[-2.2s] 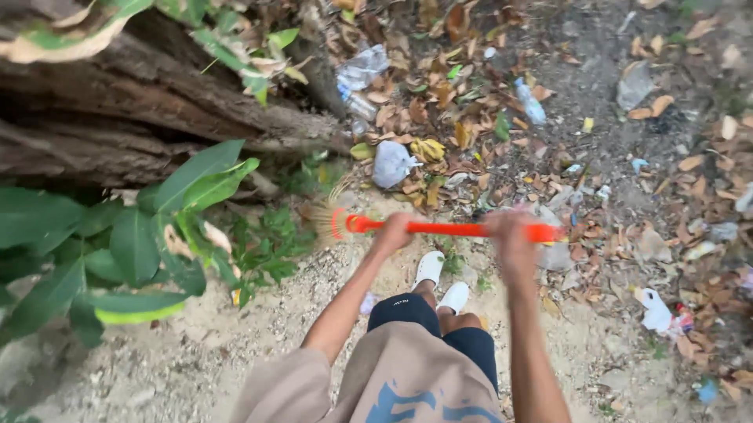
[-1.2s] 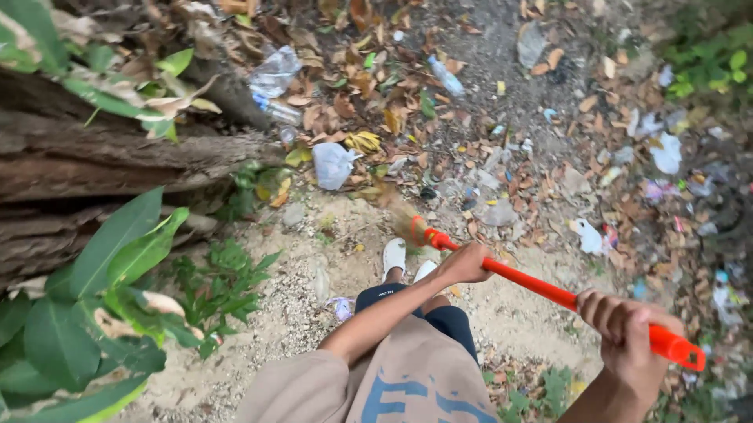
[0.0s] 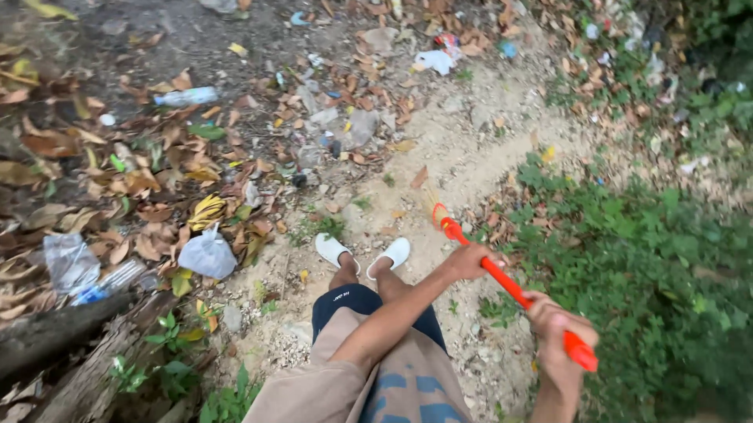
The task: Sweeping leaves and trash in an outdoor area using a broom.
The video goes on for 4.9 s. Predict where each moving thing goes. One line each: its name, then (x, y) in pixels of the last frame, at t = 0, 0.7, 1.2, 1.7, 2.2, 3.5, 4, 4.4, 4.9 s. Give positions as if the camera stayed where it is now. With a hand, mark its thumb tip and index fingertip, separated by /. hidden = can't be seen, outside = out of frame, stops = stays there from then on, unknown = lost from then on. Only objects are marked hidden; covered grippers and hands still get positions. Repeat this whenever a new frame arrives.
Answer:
straw broom with orange handle: (482, 261) (486, 249) (565, 330) (603, 327) (640, 353) (621, 317) (632, 307) (568, 253) (531, 196)
left hand: (496, 268)/(488, 268) (472, 256)/(462, 254) (532, 337)/(528, 331) (571, 332)/(569, 330) (611, 366)/(601, 361) (599, 327)/(597, 329) (615, 318)/(605, 318) (551, 263)/(547, 261) (517, 206)/(514, 207)
right hand: (555, 310)/(542, 333) (595, 298)/(577, 320) outside (646, 372)/(629, 376) outside (692, 387)/(672, 392) (746, 390)/(702, 395) (641, 296)/(623, 302) (588, 219)/(573, 233)

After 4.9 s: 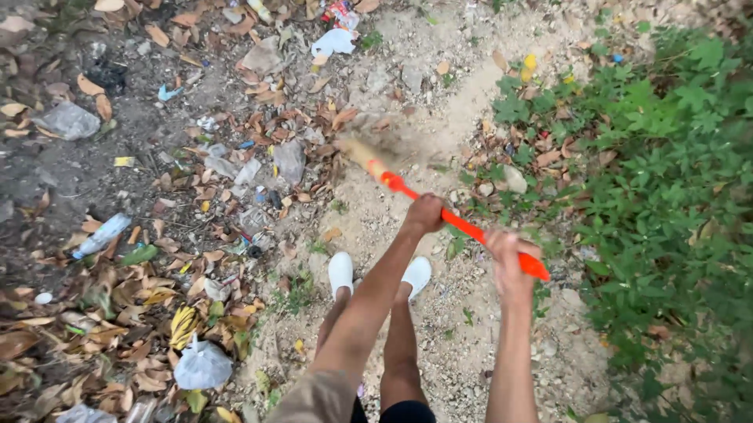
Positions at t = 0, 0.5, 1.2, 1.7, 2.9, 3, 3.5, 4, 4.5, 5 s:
straw broom with orange handle: (441, 213) (402, 241) (364, 181) (329, 168) (245, 270) (230, 304) (188, 344) (171, 404) (108, 387) (91, 400)
left hand: (447, 215)/(445, 217) (433, 235)/(418, 241) (382, 183)/(382, 179) (356, 171)/(354, 167) (288, 260)/(283, 262) (271, 289)/(266, 291) (240, 311)/(232, 314) (220, 366)/(219, 365) (170, 348)/(171, 346) (135, 377)/(132, 376)
right hand: (505, 242)/(495, 264) (474, 279)/(473, 304) (412, 177)/(410, 205) (362, 164)/(369, 189) (260, 293)/(272, 306) (238, 308)/(256, 324) (207, 346)/(238, 374) (162, 421)/outside outside (107, 390)/(141, 418)

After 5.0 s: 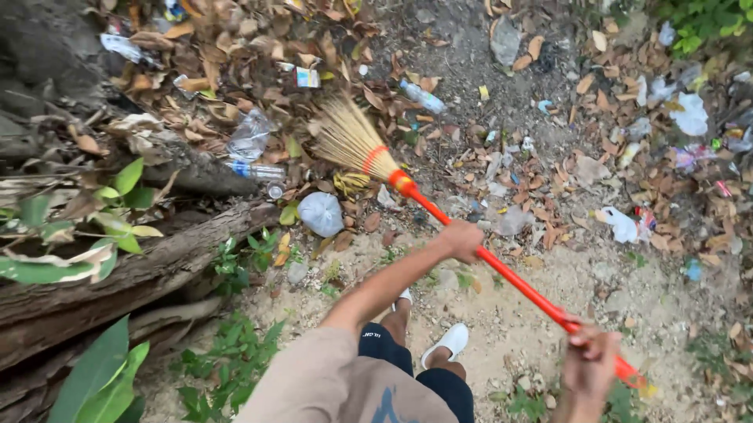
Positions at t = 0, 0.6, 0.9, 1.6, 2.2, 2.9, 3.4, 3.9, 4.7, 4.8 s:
straw broom with orange handle: (471, 243) (395, 163) (455, 198) (461, 199) (361, 216) (272, 257) (244, 228) (250, 256) (245, 284) (242, 285)
knotted white plastic bag: (320, 214) (320, 214) (320, 214) (320, 214) (320, 214) (320, 214) (148, 261) (275, 244) (315, 229) (315, 231)
left hand: (474, 256)/(468, 250) (415, 198)/(412, 192) (459, 210)/(449, 200) (464, 211)/(457, 205) (390, 207)/(384, 219) (296, 220)/(303, 235) (299, 177)/(300, 204) (261, 243)/(267, 259) (212, 308)/(218, 318) (210, 312)/(214, 320)
right hand: (616, 333)/(587, 355) (520, 279)/(498, 292) (591, 285)/(548, 299) (636, 292)/(586, 312) (424, 277)/(436, 292) (259, 291)/(275, 296) (256, 277)/(323, 300) (311, 229)/(309, 228) (315, 236)/(328, 238) (314, 235)/(326, 238)

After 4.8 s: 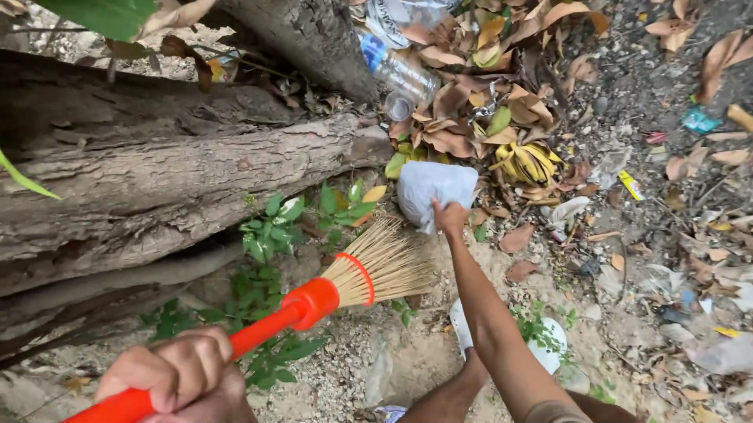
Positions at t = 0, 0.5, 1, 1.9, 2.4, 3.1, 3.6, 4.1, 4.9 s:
straw broom with orange handle: (280, 318) (155, 339) hidden hidden hidden hidden hidden hidden hidden
knotted white plastic bag: (435, 193) (496, 221) outside hidden hidden hidden hidden hidden hidden
left hand: (149, 400)/(165, 396) (231, 300)/(257, 335) unknown
right hand: (431, 200)/(445, 212) (496, 239)/(495, 254) outside unknown

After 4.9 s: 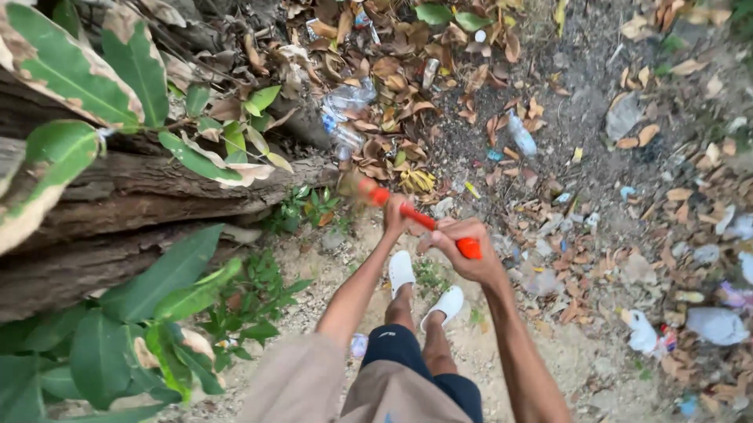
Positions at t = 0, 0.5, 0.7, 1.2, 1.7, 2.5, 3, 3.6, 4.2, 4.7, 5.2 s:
straw broom with orange handle: (409, 213) (448, 146) (410, 212) (415, 129) (401, 170) (422, 187) (515, 78) (498, 140) (511, 157) (536, 85) (468, 220)
clear bottle with blue label: (342, 132) (301, 87) (322, 102) outside outside stops
crumpled clear plastic wrapper: (351, 96) (285, 66) (306, 80) (317, 42) stops
left hand: (412, 198)/(407, 207) (476, 128)/(463, 149) (432, 205)/(423, 213) (441, 106)/(432, 129) (423, 141)/(420, 154) (436, 166)/(431, 184) (537, 64)/(512, 85) (508, 124)/(498, 136) (522, 138)/(506, 155) (552, 71)/(526, 90) (483, 216)/(468, 226)
right hand: (429, 237)/(439, 252) (582, 226)/(582, 264) (446, 224)/(446, 239) (435, 228)/(465, 244) (386, 230)/(416, 239) (428, 212)/(456, 229) (579, 210)/(590, 226) (490, 206)/(505, 225) (563, 161)/(551, 187) (615, 172)/(606, 207) (492, 235)/(499, 257)

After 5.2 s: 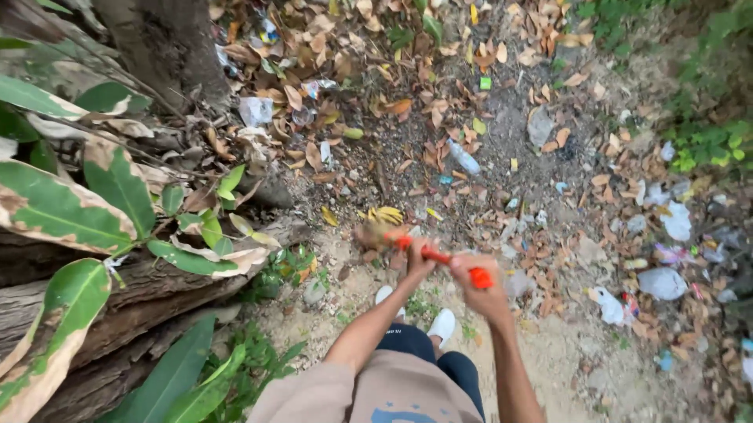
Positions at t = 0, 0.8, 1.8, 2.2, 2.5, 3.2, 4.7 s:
straw broom with orange handle: (426, 250) (505, 324) outside (646, 357) (707, 384) (750, 384) outside
white plastic scrap: (609, 307) (609, 307) (609, 307) (609, 307) (609, 307) (609, 307) (739, 272)
red snack wrapper: (631, 305) (631, 305) (631, 305) (631, 305) (631, 305) (631, 305) outside
left hand: (438, 242)/(427, 254) (506, 324)/(492, 322) outside (614, 357)/(611, 354) (662, 386)/(661, 382) (713, 386)/(705, 379) outside
right hand: (448, 262)/(458, 279) (549, 377)/(554, 378) outside outside outside outside outside

